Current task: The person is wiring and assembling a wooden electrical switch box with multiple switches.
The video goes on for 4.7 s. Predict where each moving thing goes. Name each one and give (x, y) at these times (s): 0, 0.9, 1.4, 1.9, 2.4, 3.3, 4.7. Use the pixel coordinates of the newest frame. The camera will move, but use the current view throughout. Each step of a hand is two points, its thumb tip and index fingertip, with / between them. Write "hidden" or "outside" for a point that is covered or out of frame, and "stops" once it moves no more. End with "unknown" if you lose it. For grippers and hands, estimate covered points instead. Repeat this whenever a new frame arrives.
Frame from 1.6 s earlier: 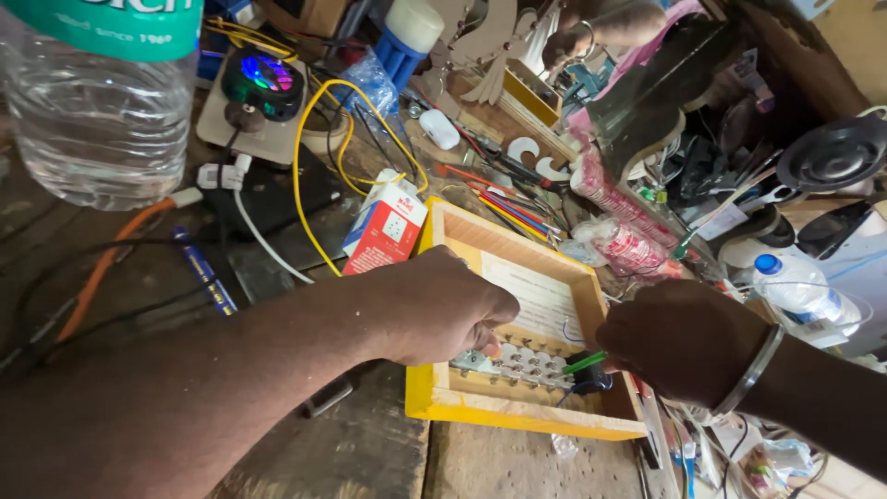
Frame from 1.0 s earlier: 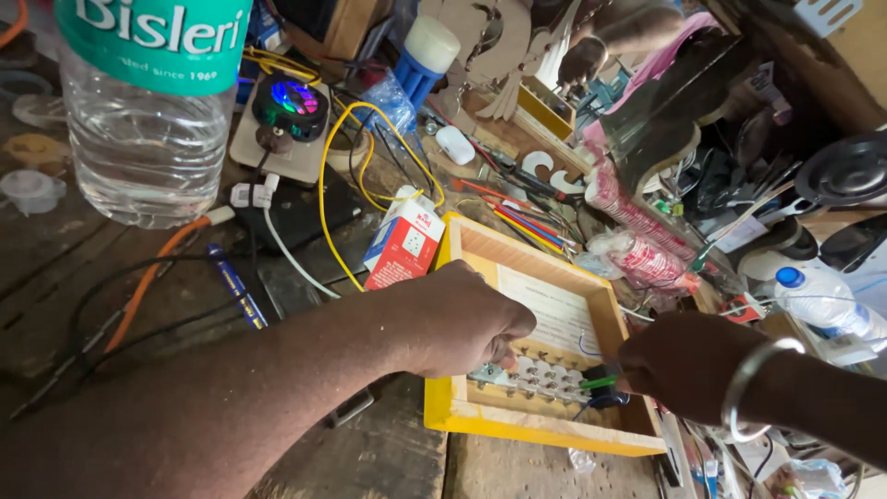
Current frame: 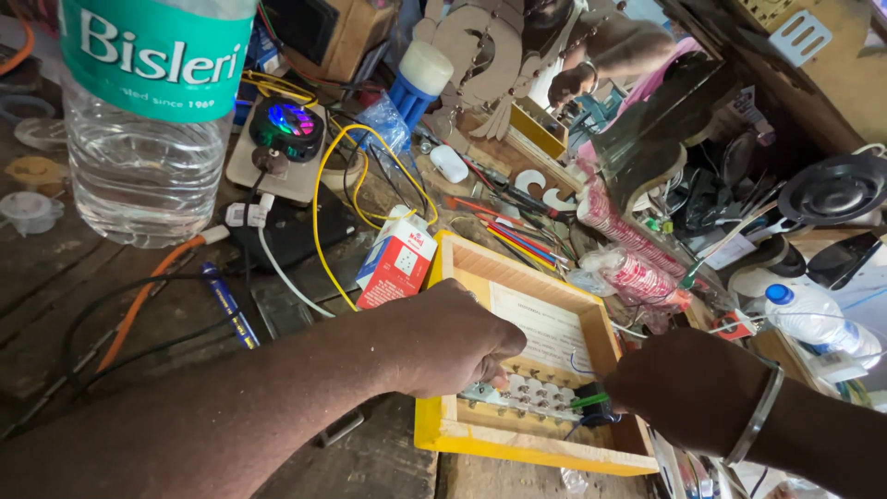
yellow electrical wire: (316, 197) (332, 183) (355, 181) (362, 183) (391, 198) (399, 264) (365, 241)
green screwdriver: (595, 399) (640, 392) hidden hidden hidden hidden hidden
left hand: (504, 386)/(496, 359) (504, 387)/(485, 363) (508, 382)/(477, 354) (499, 367)/(476, 338) (476, 389)/(469, 370) (434, 475)/(471, 430) (361, 342)/(369, 310)
right hand: (636, 409)/(623, 400) (647, 420)/(643, 383) (613, 404)/(615, 374) (573, 423)/(576, 385) (570, 424)/(564, 380) (575, 438)/(567, 393) (570, 436)/(561, 391)

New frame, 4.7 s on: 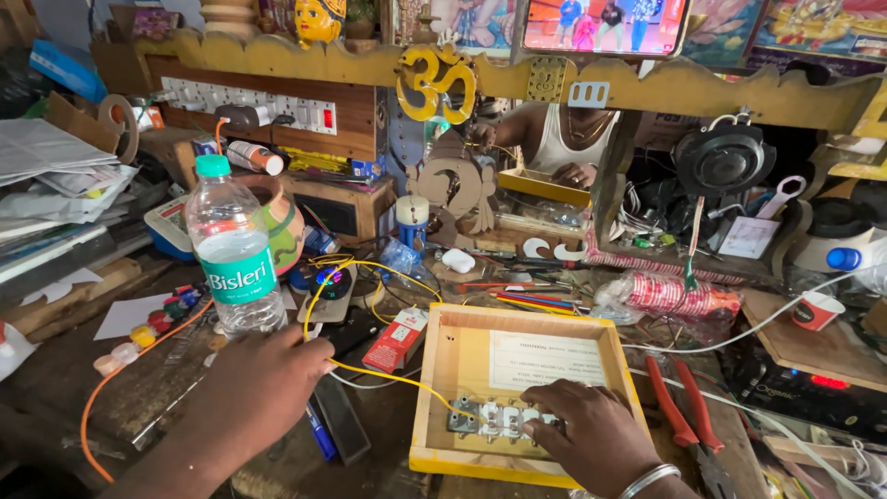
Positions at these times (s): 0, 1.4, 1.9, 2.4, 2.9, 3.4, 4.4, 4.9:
yellow electrical wire: (308, 319) (350, 247) (400, 277) (413, 297) (384, 283) (316, 277) (281, 259) (340, 199)
left hand: (318, 374)/(324, 357) (355, 258)/(341, 225) (416, 282)/(419, 269) (408, 294)/(421, 297) (382, 290)/(390, 285) (311, 290)/(310, 263) (283, 265)/(308, 277) (339, 192)/(361, 197)

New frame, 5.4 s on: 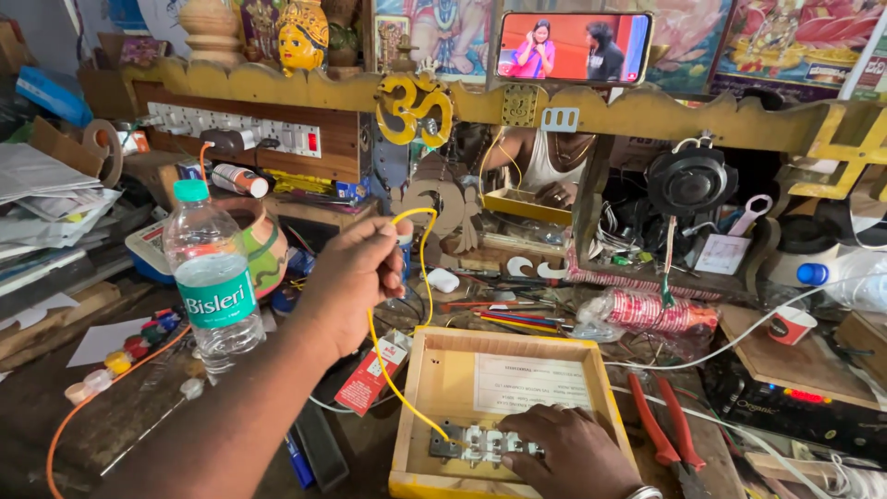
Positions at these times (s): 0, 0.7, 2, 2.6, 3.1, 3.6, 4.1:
yellow electrical wire: (388, 226) (445, 281) (438, 296) (433, 288) (443, 302) stops
left hand: (390, 231)/(408, 235) (453, 279)/(466, 289) (440, 299)/(443, 289) (434, 292)/(434, 282) (447, 305)/(445, 302) (447, 304)/(444, 305) (448, 304)/(442, 311)
right hand: (508, 459)/(502, 423) (509, 464)/(504, 426) (520, 468)/(510, 432) (520, 473)/(512, 433) (522, 458)/(519, 419) (533, 442)/(535, 407) (536, 437)/(540, 404)

